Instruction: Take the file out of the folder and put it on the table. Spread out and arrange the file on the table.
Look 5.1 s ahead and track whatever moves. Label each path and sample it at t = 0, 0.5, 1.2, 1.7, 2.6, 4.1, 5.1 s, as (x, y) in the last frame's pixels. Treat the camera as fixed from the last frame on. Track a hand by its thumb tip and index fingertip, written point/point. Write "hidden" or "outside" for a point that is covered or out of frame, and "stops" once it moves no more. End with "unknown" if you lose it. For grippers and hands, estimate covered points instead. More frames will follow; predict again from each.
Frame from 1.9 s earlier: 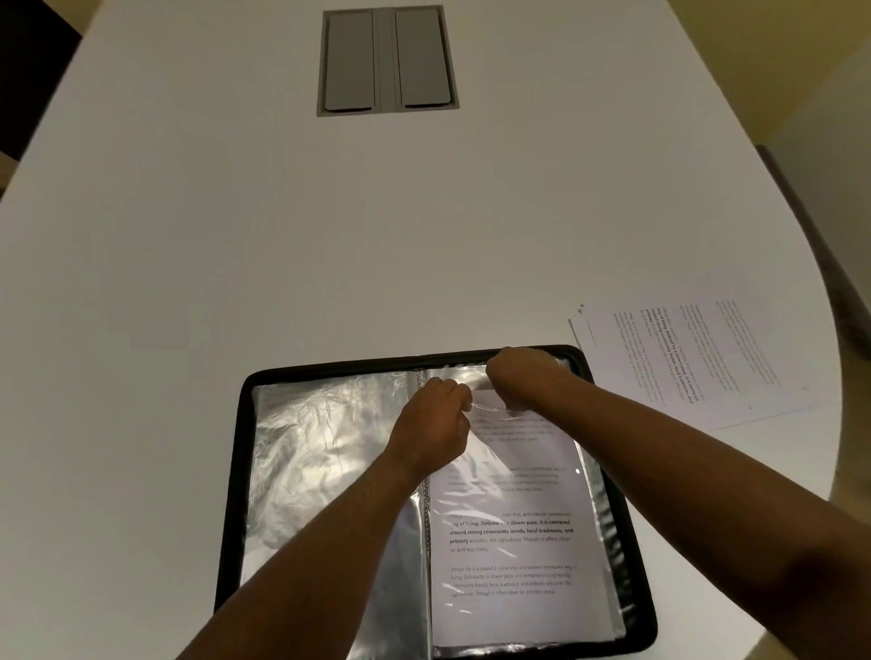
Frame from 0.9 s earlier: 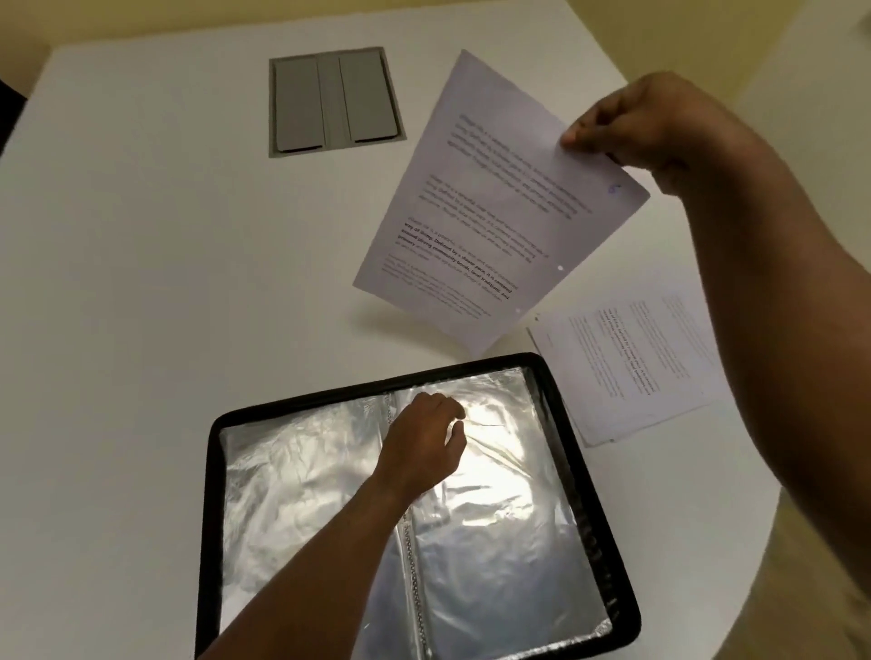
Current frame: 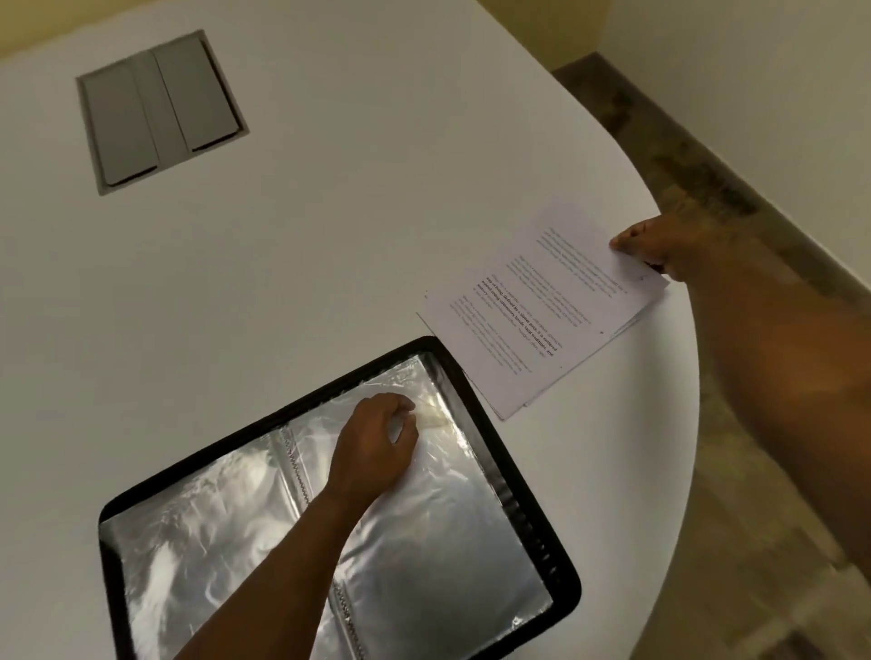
black zip folder with plastic sleeves: (329, 544) (330, 557) (335, 573) (338, 564) (323, 592) (340, 530) (340, 530)
stack of printed papers: (547, 313) (547, 313) (547, 313) (547, 313) (547, 313) (539, 308) (535, 277)
left hand: (411, 420)/(413, 409) (400, 421)/(413, 412) (236, 630)/(206, 619) outside (389, 615)/(363, 568) (462, 360)/(425, 315) (485, 290)/(451, 273)
right hand: (606, 243)/(613, 250) (541, 335)/(534, 340) (399, 605)/(406, 556) outside/(343, 588) (408, 558)/(397, 579) (561, 363)/(562, 379) (567, 314)/(569, 296)

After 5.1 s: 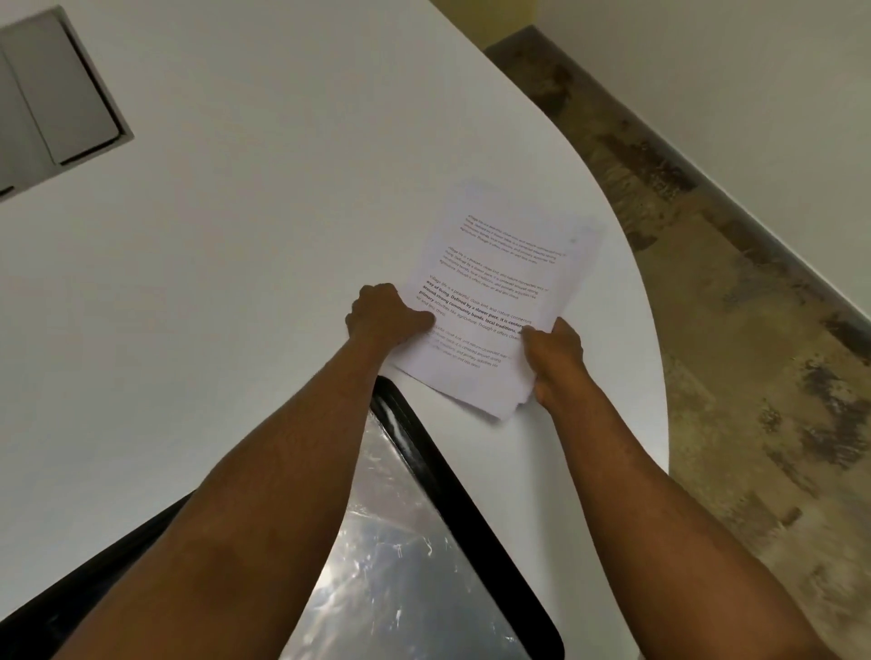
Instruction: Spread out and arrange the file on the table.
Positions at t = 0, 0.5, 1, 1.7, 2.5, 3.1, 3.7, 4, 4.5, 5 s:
black zip folder with plastic sleeves: (327, 592) (327, 592) (327, 592) (327, 592) (327, 592) (327, 592) (287, 625) (290, 624) (278, 643) (288, 638)
stack of printed papers: (487, 297) (330, 226) (65, 317) (70, 307) (135, 382) stops
left hand: (433, 317)/(394, 297) (238, 256)/(242, 232) (16, 402)/outside (14, 399)/outside (44, 439)/outside (227, 630)/(190, 580) (287, 573)/(296, 527) (337, 549)/(302, 497) (388, 557)/(347, 472) (336, 548)/(269, 498)
right hand: (525, 336)/(526, 315) (427, 227)/(414, 203) (199, 292)/(179, 270) (181, 304)/(170, 295) (202, 336)/(213, 321) (345, 553)/(352, 478) (289, 562)/(288, 510) (340, 455)/(329, 467) (349, 399)/(347, 387) (330, 467)/(337, 397)

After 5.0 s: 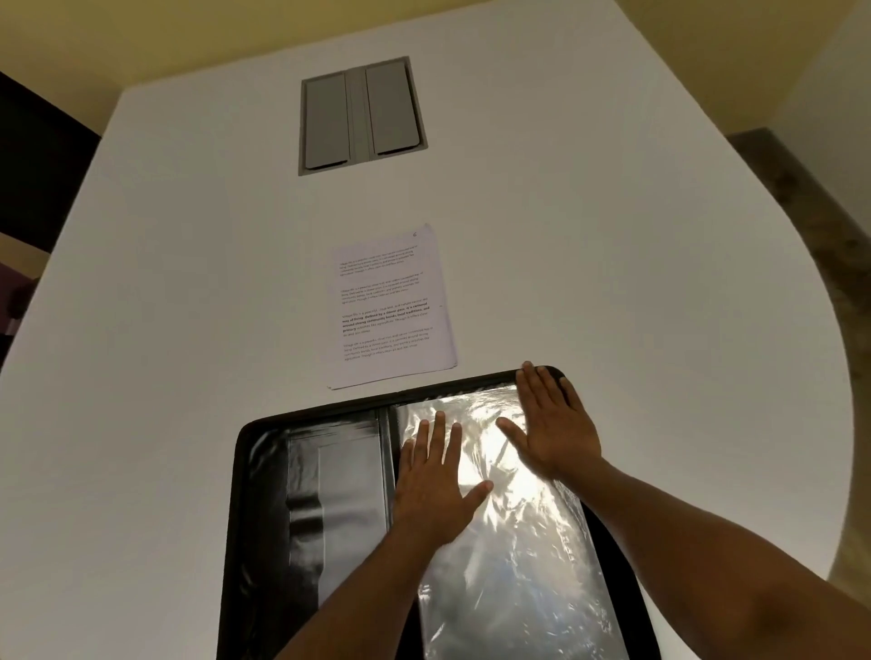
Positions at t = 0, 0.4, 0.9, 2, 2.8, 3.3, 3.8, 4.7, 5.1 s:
black zip folder with plastic sleeves: (411, 531) (411, 531) (416, 530) (544, 521) (672, 444) (706, 426) stops
stack of printed papers: (388, 305) (388, 305) (388, 305) (388, 305) (388, 305) (388, 305) (388, 305) (385, 301) (382, 327)
left hand: (491, 477)/(454, 417) (425, 475)/(390, 430) (260, 610)/(223, 630) (364, 602)/(354, 601) (523, 504)/(504, 471) (540, 473)/(516, 443) (395, 424)/(369, 410) (369, 336)/(329, 340) (338, 364)/(333, 357)
right hand: (504, 416)/(524, 368) (516, 434)/(534, 389) (559, 546)/(587, 501) (700, 524)/(737, 501) (845, 434)/outside (811, 393)/(838, 381) (504, 409)/(510, 399) (425, 334)/(453, 323) (437, 350)/(443, 338)

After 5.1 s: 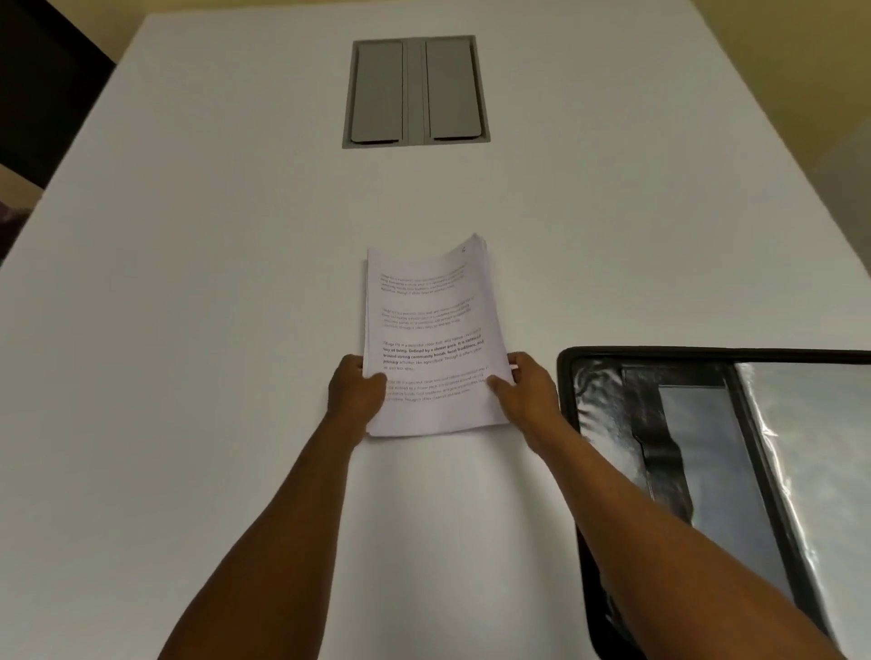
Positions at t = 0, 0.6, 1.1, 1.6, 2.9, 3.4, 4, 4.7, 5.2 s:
stack of printed papers: (433, 340) (434, 582) (427, 594) (434, 580) (388, 555) (387, 552) (385, 549) (390, 543) (392, 540)
printed paper sheet: hidden hidden hidden hidden hidden hidden hidden (422, 586) (426, 613)
left hand: (377, 375)/(371, 365) outside outside outside (400, 620)/(371, 655) (376, 617)/(355, 554) (380, 609)/(375, 575) (360, 610)/(382, 574) (361, 611)/(384, 573)
right hand: (494, 376)/(499, 362) outside outside outside outside/(446, 639) (434, 650)/(460, 629) outside/(416, 626) (423, 652)/(463, 593) (433, 617)/(463, 576)

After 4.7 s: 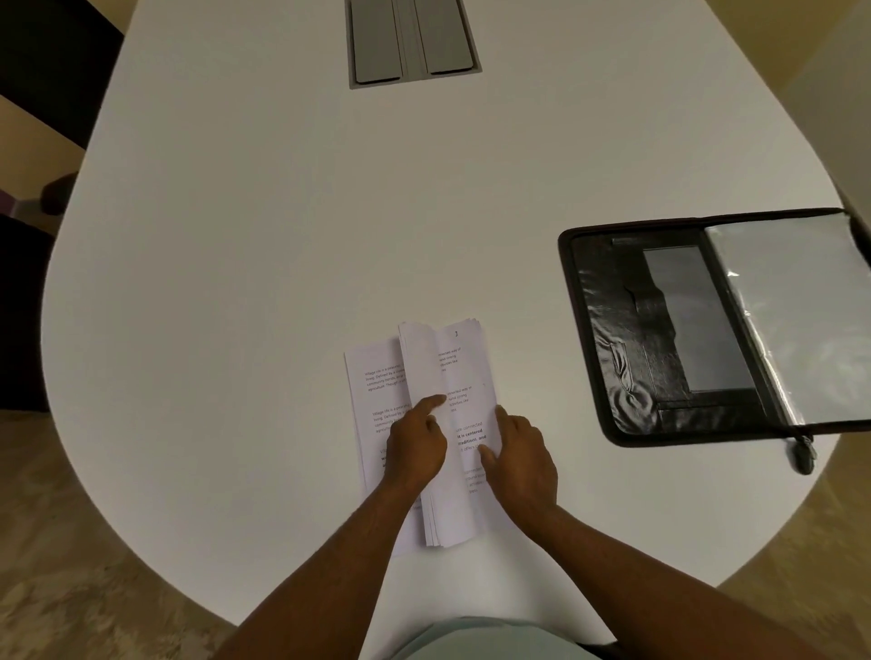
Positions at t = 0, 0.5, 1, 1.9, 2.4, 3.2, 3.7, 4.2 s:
stack of printed papers: (426, 435) (427, 438) (422, 439) (417, 439) (421, 442) (457, 453) stops
printed paper sheet: (470, 401) (475, 423) (475, 430) (465, 406) (541, 318) (306, 206) (252, 222) (242, 208)
left hand: (426, 414)/(438, 394) (426, 416)/(439, 393) (426, 416)/(439, 393) (471, 432)/(455, 394) (508, 445)/(460, 375) (248, 250)/(232, 220) (204, 251)/(191, 231) (245, 262)/(214, 253)
right hand: (477, 441)/(502, 405) (480, 424)/(499, 402) (476, 411)/(493, 390) (470, 396)/(482, 402) (588, 267)/(593, 273) (364, 177)/(369, 182) (290, 202)/(299, 179) (267, 256)/(259, 232)

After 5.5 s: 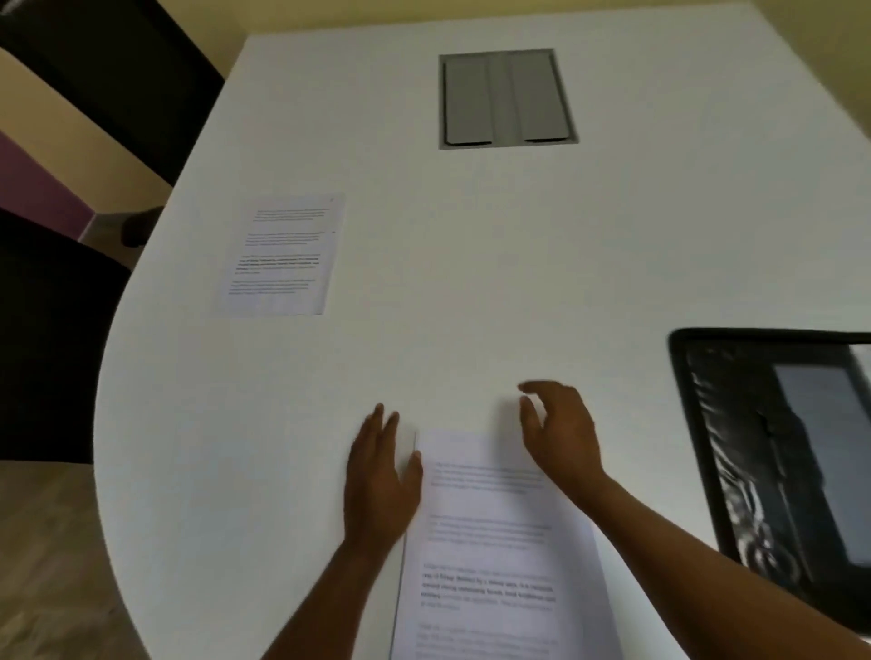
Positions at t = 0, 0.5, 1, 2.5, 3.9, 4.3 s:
stack of printed papers: (497, 551) (462, 505) (456, 497) stops
left hand: (414, 453)/(394, 418) outside/(536, 605) (600, 654)/(541, 621) (542, 609)/(531, 556) (542, 626)/(539, 588) (562, 584)/(533, 610)
right hand: (525, 402)/(523, 390) (591, 618)/(583, 596) (597, 627)/(581, 638) (565, 614)/(574, 578) (581, 608)/(562, 618) (578, 600)/(566, 616)

